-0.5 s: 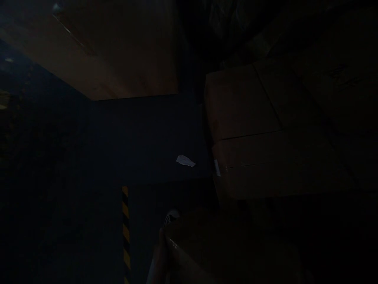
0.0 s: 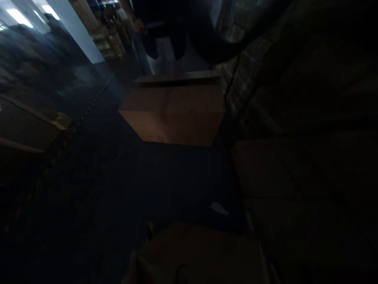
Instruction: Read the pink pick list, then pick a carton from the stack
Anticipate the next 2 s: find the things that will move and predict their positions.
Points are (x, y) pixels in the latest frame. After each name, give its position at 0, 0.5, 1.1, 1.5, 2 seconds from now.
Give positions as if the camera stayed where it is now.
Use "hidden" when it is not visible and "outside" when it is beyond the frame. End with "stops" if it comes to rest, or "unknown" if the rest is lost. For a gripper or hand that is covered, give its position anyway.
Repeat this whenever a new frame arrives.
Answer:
small brown cardboard carton: hidden (173, 189) (176, 180) (176, 178) (180, 180)

